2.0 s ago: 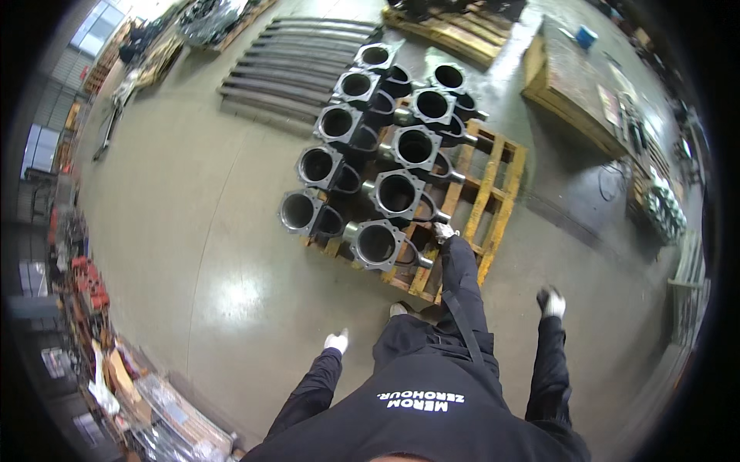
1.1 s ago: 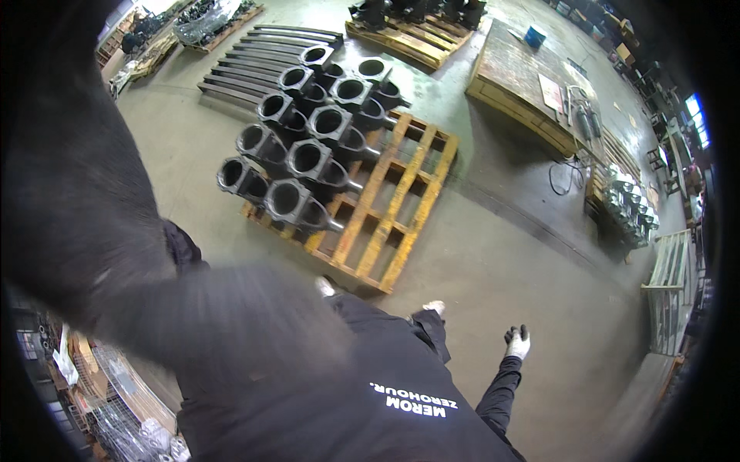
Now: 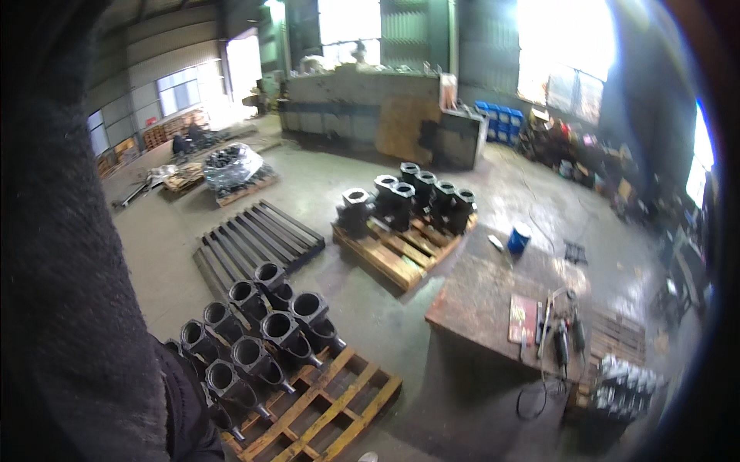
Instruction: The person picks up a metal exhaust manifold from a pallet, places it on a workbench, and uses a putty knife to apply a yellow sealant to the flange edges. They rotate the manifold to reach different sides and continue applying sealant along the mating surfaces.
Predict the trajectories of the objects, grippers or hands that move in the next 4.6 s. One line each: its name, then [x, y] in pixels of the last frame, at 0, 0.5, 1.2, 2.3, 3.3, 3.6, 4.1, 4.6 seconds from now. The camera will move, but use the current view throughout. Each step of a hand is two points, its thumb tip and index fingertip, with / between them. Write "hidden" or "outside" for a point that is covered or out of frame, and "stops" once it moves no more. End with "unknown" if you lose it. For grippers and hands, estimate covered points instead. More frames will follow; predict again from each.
dark metal manifold casting: [399, 204] [399, 204] [399, 204] [399, 204] [401, 204] [401, 204] [398, 216] [393, 235]
left hand: [428, 113]/outside [549, 141]/[547, 61] [397, 267]/[396, 256] [340, 245]/[336, 246] [394, 204]/[398, 204] [396, 202]/[398, 202] [394, 219]/[396, 217] [389, 231]/[394, 230]
right hand: outside [523, 442]/[517, 445] [506, 428]/[508, 428] [446, 317]/[444, 321] [376, 228]/[384, 238] [379, 229]/[386, 235] [379, 252]/[386, 255] [373, 277]/[377, 286]

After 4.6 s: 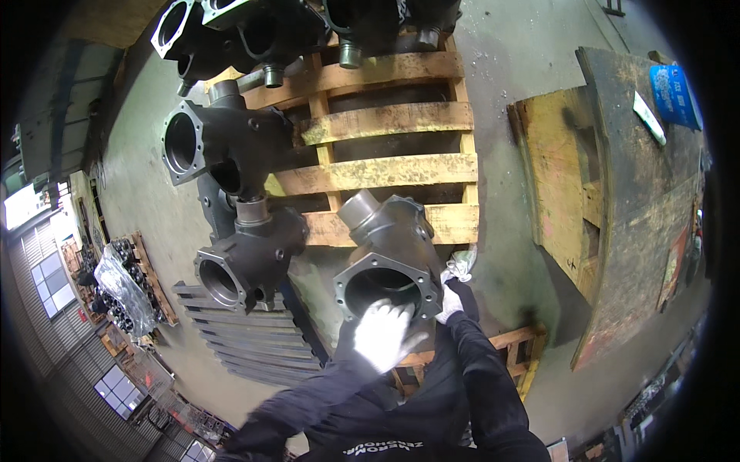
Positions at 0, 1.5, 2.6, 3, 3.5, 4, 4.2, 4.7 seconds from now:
dark metal manifold casting: [391, 260] [540, 356] [636, 294] [636, 269] [684, 337] [682, 331] [681, 331] [676, 325]
putty knife: [668, 305] [668, 305] [668, 305] [668, 305] [668, 305] [660, 291] [660, 296] [657, 307]
left hand: [411, 330]/[408, 305] [532, 277]/[519, 268] [689, 216]/[674, 199] unknown
right hand: [422, 298]/[430, 284] [555, 385]/[565, 371] [608, 351]/[610, 341] [609, 343]/[612, 334] [647, 317]/[655, 309] [648, 297]/[655, 288] [649, 300]/[654, 293] [648, 309]/[647, 306]

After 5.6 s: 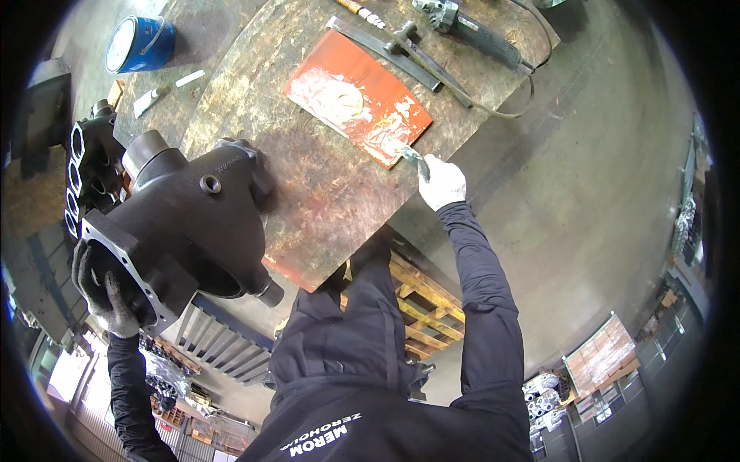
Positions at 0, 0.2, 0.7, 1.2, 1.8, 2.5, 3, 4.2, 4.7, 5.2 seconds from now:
red board with yellow putty: [358, 99] [358, 99] [358, 99] [355, 109] [365, 100] [388, 157] [429, 147] [491, 363] [488, 391] [500, 398]
putty knife: [416, 161] [424, 144] [436, 113] [432, 108] [460, 99] [575, 245] [503, 133] [502, 332] [493, 364] [500, 379]
air blow gun with long nozzle: [353, 7] [353, 7] [353, 7] [353, 7] [353, 7] [353, 7] [353, 7] [394, 48] [368, 87] [472, 54]
left hand: [105, 276]/[86, 249] [104, 276]/[85, 249] [270, 284]/[260, 250] [352, 148]/[358, 153] [349, 118]/[365, 119] [384, 210]/[396, 194] [423, 208]/[442, 165] [507, 374]/[496, 360] [497, 392]/[485, 379] [519, 398]/[506, 386]
right hand: [424, 161]/[431, 166] [432, 152]/[438, 155] [434, 131]/[444, 126] [431, 126]/[437, 123] [460, 110]/[457, 109] [571, 233]/[558, 224] [481, 156]/[466, 142] [415, 68]/[406, 57] [376, 104]/[382, 94] [474, 74]/[479, 80]

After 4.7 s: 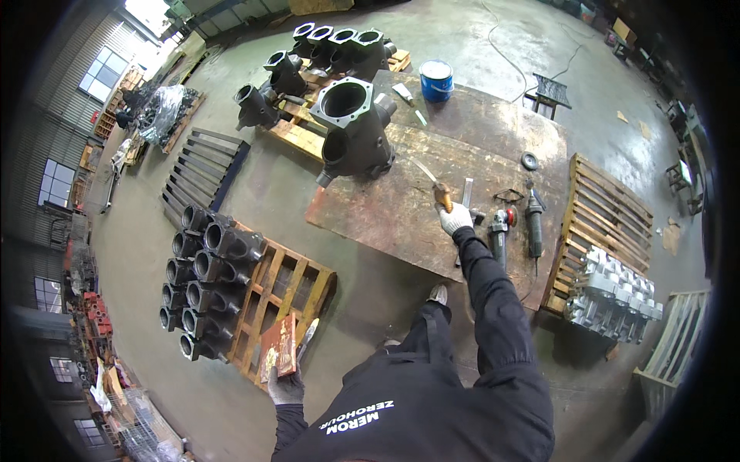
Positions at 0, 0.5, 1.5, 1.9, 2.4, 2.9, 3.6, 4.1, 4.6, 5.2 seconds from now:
red board with yellow putty: [279, 348] [271, 364] [280, 421] [289, 406] [278, 356] [253, 320] [247, 301] [304, 256] [394, 202] [423, 195]
putty knife: [306, 338] [288, 360] [308, 400] [313, 391] [305, 344] [289, 304] [292, 289] [338, 271] [422, 230] [451, 237]
air blow gun with long nozzle: [443, 196] [483, 242] [437, 278] [498, 235] [461, 193] [445, 189] [502, 262] [517, 245] [519, 198] [514, 203]
left hand: [270, 367]/[277, 355] [265, 396]/[272, 382] [282, 432]/[287, 420] [286, 420]/[292, 407] [274, 382]/[281, 368] [253, 341]/[260, 330] [245, 319]/[256, 311] [281, 282]/[293, 276] [358, 229]/[373, 227] [404, 211]/[418, 214]
right hand: [437, 205]/[443, 210] [475, 252]/[474, 260] [433, 283]/[441, 279] [493, 252]/[499, 252] [458, 206]/[465, 202] [440, 202]/[452, 201] [489, 278]/[513, 268] [508, 261]/[531, 246] [519, 213]/[531, 210] [459, 240]/[446, 232]

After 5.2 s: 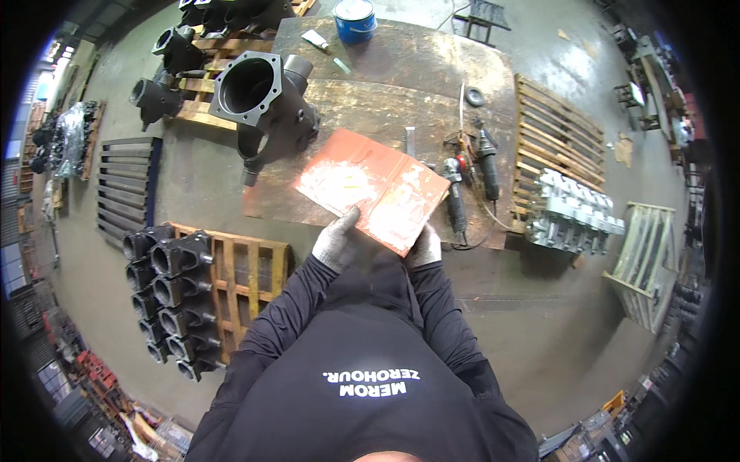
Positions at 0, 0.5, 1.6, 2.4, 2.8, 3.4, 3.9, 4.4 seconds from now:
red board with yellow putty: [372, 189] [354, 165] [375, 156] [379, 152] [381, 152] [378, 153] [379, 160] [373, 154]
putty knife: [412, 225] [447, 233] [441, 237] [468, 239] [456, 226] [479, 196] [459, 224] [443, 213]
left hand: [353, 209]/[368, 202] [343, 203]/[357, 188] [361, 193]/[371, 174] [364, 188]/[373, 167] [365, 198]/[371, 173] [363, 202]/[369, 177] [362, 204]/[370, 181] [360, 207]/[370, 186]
right hand: [417, 216]/[401, 207] [453, 254]/[459, 250] [449, 257]/[453, 250] [471, 262]/[476, 252] [461, 249]/[469, 242] [483, 223]/[490, 223] [465, 245]/[469, 244] [456, 238]/[460, 244]

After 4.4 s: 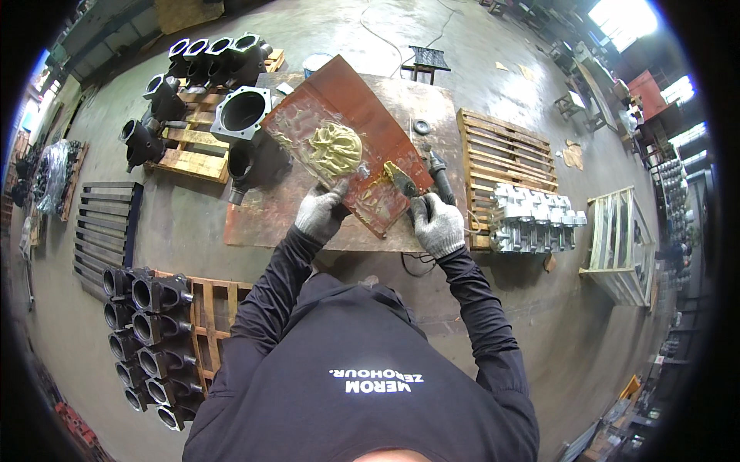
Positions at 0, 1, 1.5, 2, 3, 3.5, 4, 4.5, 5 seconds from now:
red board with yellow putty: [346, 144] [344, 146] [341, 142] [338, 134] [338, 131] [338, 142] [329, 146] [325, 152] [323, 154]
putty knife: [404, 184] [437, 174] [435, 179] [382, 219] [402, 193] [418, 194] [395, 204] stops
left hand: [340, 184]/[345, 171] [334, 180]/[337, 166] [333, 177]/[334, 161] [340, 175]/[338, 157] [340, 167]/[339, 156] [339, 171]/[347, 165] [346, 182]/[350, 171] [338, 181]/[346, 171] [338, 179]/[342, 167]
right hand: [417, 201]/[422, 208] [445, 192]/[450, 198] [444, 199]/[448, 202] [393, 234]/[400, 235] [412, 211]/[416, 221] [426, 212]/[429, 217] [398, 225]/[400, 233] stops

